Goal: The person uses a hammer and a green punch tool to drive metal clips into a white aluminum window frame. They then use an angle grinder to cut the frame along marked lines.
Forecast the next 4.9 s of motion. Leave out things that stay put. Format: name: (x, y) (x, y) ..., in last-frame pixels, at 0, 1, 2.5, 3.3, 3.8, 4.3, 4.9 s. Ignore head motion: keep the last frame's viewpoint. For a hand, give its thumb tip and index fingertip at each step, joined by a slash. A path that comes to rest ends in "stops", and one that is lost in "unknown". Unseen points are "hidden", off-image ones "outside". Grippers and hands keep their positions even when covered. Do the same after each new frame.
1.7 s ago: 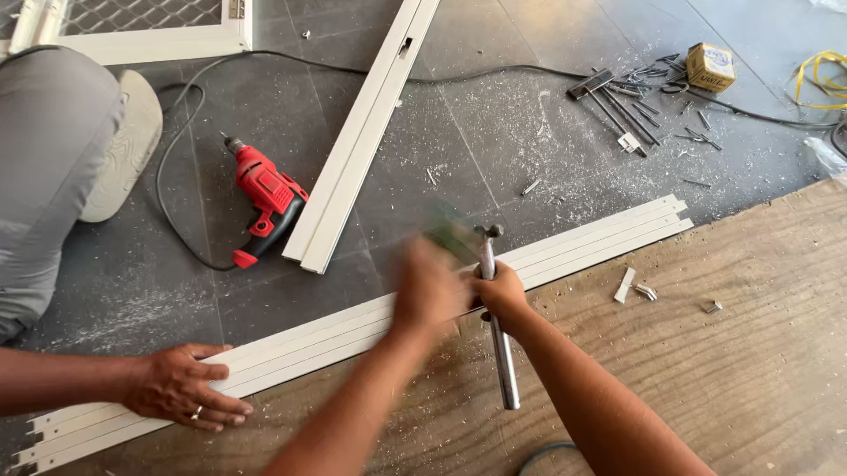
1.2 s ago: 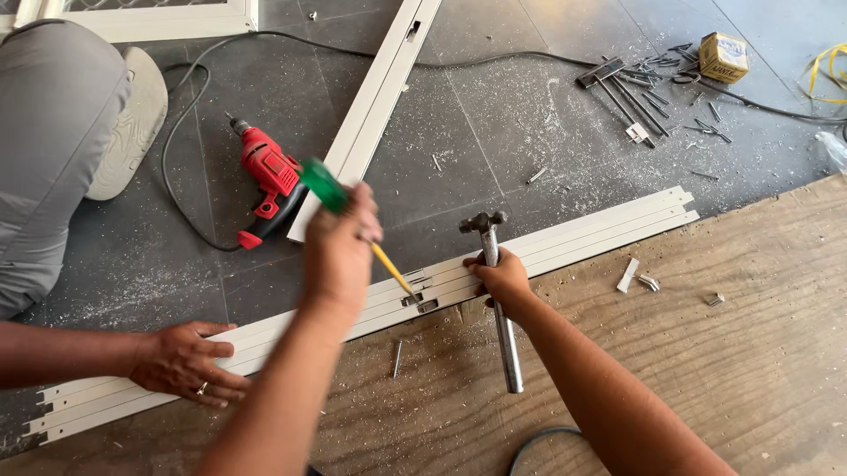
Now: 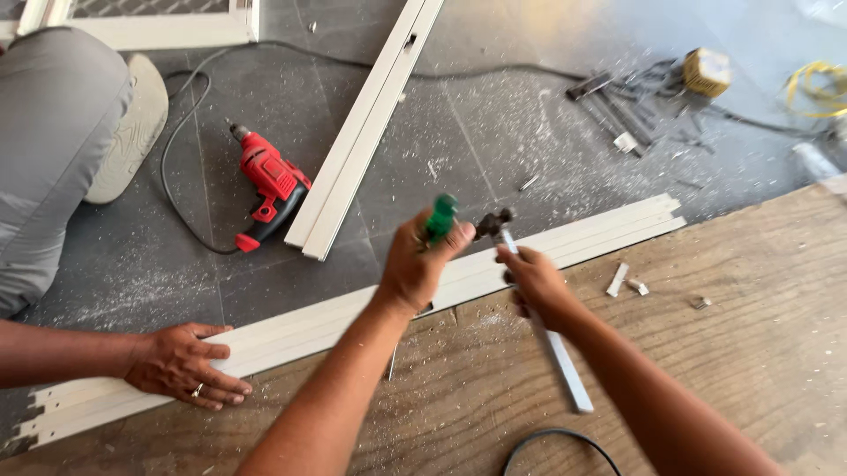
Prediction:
steel ball-peen hammer: (531, 297) (607, 200) (607, 193) (566, 268) (562, 263) (559, 183) (585, 160)
green-handled punch tool: (433, 238) (443, 241) (430, 241) (393, 243) (404, 232) (443, 226) (443, 232)
left hand: (470, 231)/(449, 254) (477, 242)/(457, 259) (460, 239)/(448, 248) (416, 219)/(406, 235) (431, 211)/(425, 227) (475, 224)/(447, 242) (474, 230)/(455, 248)
right hand: (500, 251)/(497, 268) (544, 233)/(579, 231) (561, 199)/(596, 221) (529, 250)/(555, 271) (521, 252)/(552, 268) (526, 206)/(569, 207) (557, 178)/(597, 175)

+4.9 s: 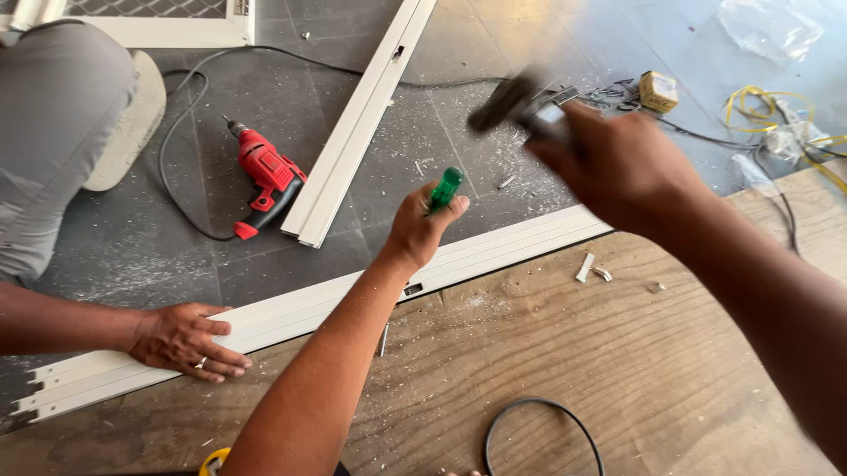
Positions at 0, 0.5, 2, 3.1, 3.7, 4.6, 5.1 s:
steel ball-peen hammer: (556, 132) (579, 132) (621, 129) (490, 156) (478, 146) (642, 362) (626, 382)
green-handled punch tool: (438, 202) (432, 203) (423, 193) (408, 199) (413, 205) (548, 337) (597, 358)
bundle of white aluminum profiles: (355, 294) (355, 294) (355, 294) (355, 294) (355, 294) (355, 294) (396, 272)
left hand: (465, 200)/(448, 217) (461, 202)/(441, 218) (448, 191)/(433, 209) (432, 195)/(422, 210) (435, 203)/(430, 215) (565, 373)/(566, 370) (385, 315)/(365, 256)
right hand: (534, 146)/(565, 146) (550, 150)/(578, 166) (568, 62)/(565, 90) (482, 180)/(520, 183) (471, 167)/(501, 166) (615, 305)/(625, 324) (610, 325)/(647, 330)

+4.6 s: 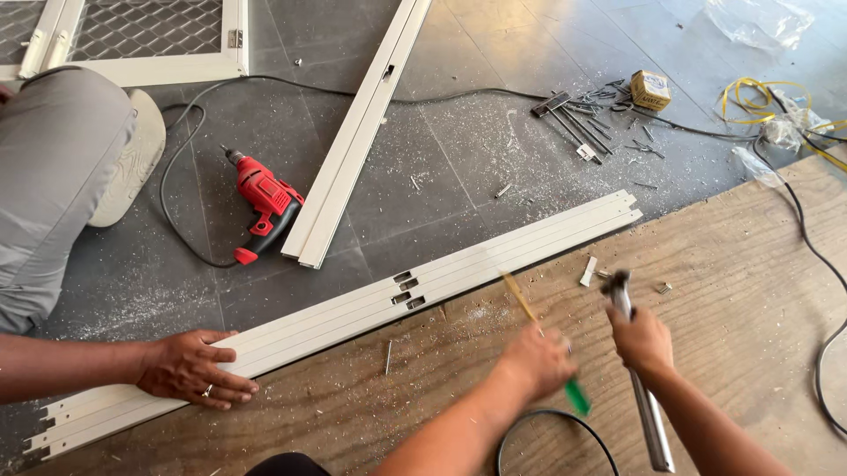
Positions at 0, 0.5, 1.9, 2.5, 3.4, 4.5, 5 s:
steel ball-peen hammer: (638, 364) (623, 386) (625, 372) stops
green-handled punch tool: (544, 341) (598, 356) stops
bundle of white aluminum profiles: (364, 308) (370, 293) (591, 14) hidden hidden outside (788, 150)
left hand: (562, 377)/(563, 374) (379, 327)/(356, 268) (481, 156)/(422, 92) (572, 211)/(456, 140) (771, 188)/outside outside (701, 221)/(648, 128)
right hand: (610, 305)/(622, 323) (607, 325)/(645, 328) outside outside outside outside/(459, 458) (525, 374)/(538, 343)

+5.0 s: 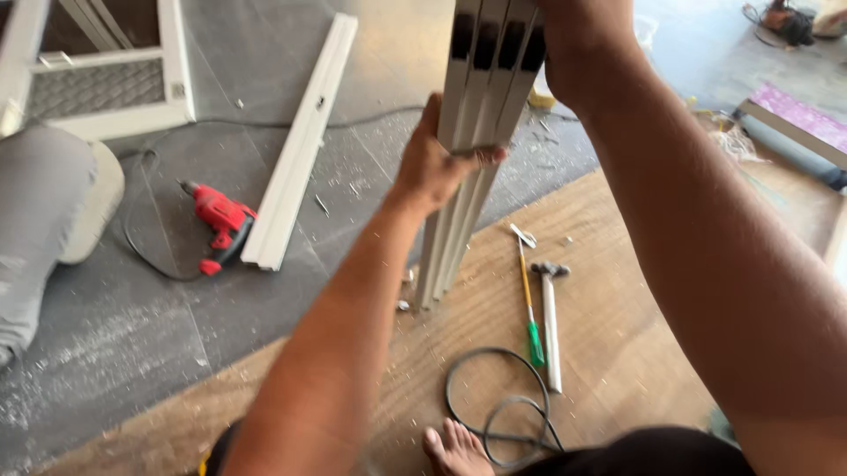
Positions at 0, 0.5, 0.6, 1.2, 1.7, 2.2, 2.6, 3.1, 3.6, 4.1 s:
steel ball-peen hammer: (551, 321) (551, 321) (551, 321) (551, 321) (637, 299) (694, 274) stops
green-handled punch tool: (529, 307) (529, 307) (529, 307) (529, 307) (615, 278) (656, 255) stops
bundle of white aluminum profiles: (487, 86) (475, 107) (469, 133) (429, 189) (434, 187) (448, 230) (423, 248) (419, 258) stops
left hand: (506, 149)/(472, 100) (493, 202)/(470, 149) (480, 218)/(458, 174) (443, 239)/(431, 218) (442, 239)/(431, 221) (459, 268)/(449, 257) (446, 286)/(439, 287) (430, 301)/(397, 307) (427, 331)/(391, 305) (406, 361)/(394, 331)
right hand: (465, 321)/(473, 295) outside outside (512, 351)/(523, 321) (625, 328)/(628, 323) (527, 390)/(530, 358) (478, 427)/(471, 403) (449, 403)/(454, 374) (434, 404)/(441, 372) (448, 410)/(456, 391)

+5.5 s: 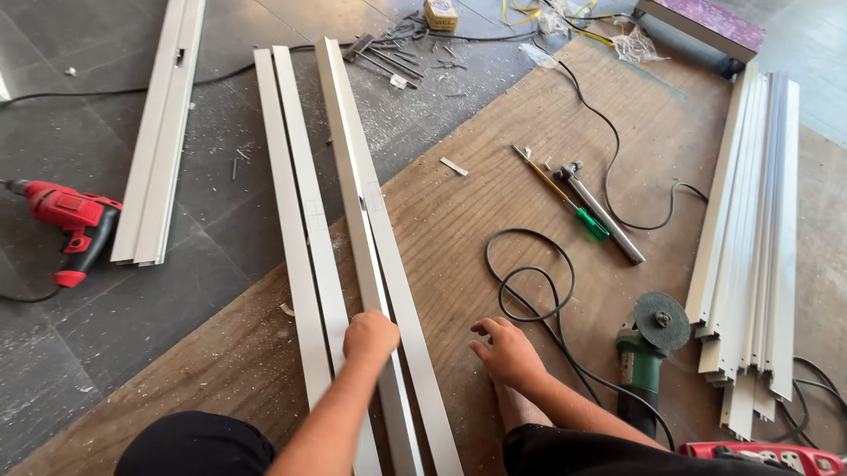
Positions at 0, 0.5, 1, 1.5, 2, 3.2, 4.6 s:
bundle of white aluminum profiles: (347, 238) (355, 239) (355, 233) (353, 232) (362, 234) (365, 231) (349, 234)
left hand: (381, 328)/(377, 327) (403, 318)/(384, 306) (412, 322)/(382, 301) (462, 337)/(439, 293) (466, 356)/(445, 306) (464, 353)/(441, 306) (339, 353)/(311, 351)
right hand: (472, 347)/(475, 332) (472, 353)/(476, 337) (490, 354)/(492, 338) (513, 350)/(518, 332) (493, 330)/(499, 318) (482, 348)/(487, 339) (350, 364)/(363, 327)

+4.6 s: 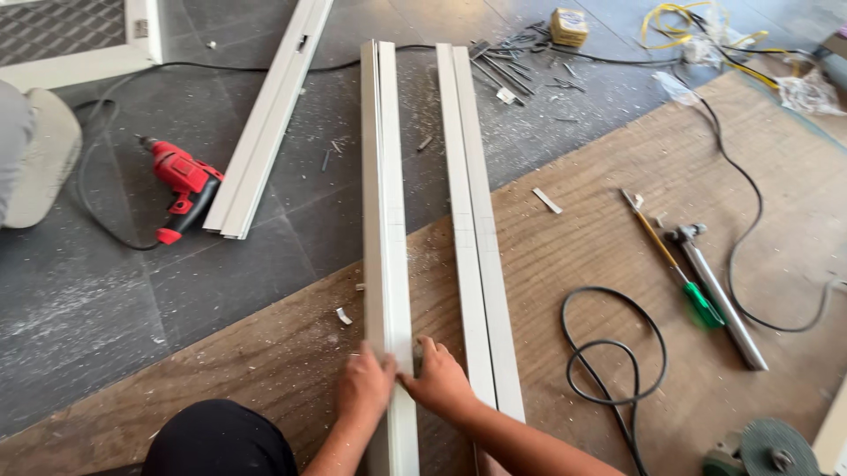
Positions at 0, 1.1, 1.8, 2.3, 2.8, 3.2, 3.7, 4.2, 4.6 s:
bundle of white aluminum profiles: (430, 245) (466, 246) (474, 233) (478, 228) stops
green angle grinder: (757, 460) (757, 460) (757, 460) (757, 460) (739, 465) (608, 322) (552, 303) (549, 306) (564, 311)
left hand: (393, 356)/(368, 346) (437, 372)/(408, 336) (492, 371)/(480, 331) (498, 369)/(494, 323) (515, 366)/(503, 317) (618, 410)/(590, 350) (557, 373)/(557, 347) (555, 373)/(558, 354) (585, 367)/(584, 349)
right hand: (402, 372)/(422, 338) (455, 368)/(469, 373) (526, 356)/(539, 329) (717, 399)/(765, 408) (708, 470)/outside (571, 334)/(612, 320) (592, 287)/(536, 285) (585, 282)/(533, 301) (559, 306)/(544, 318)

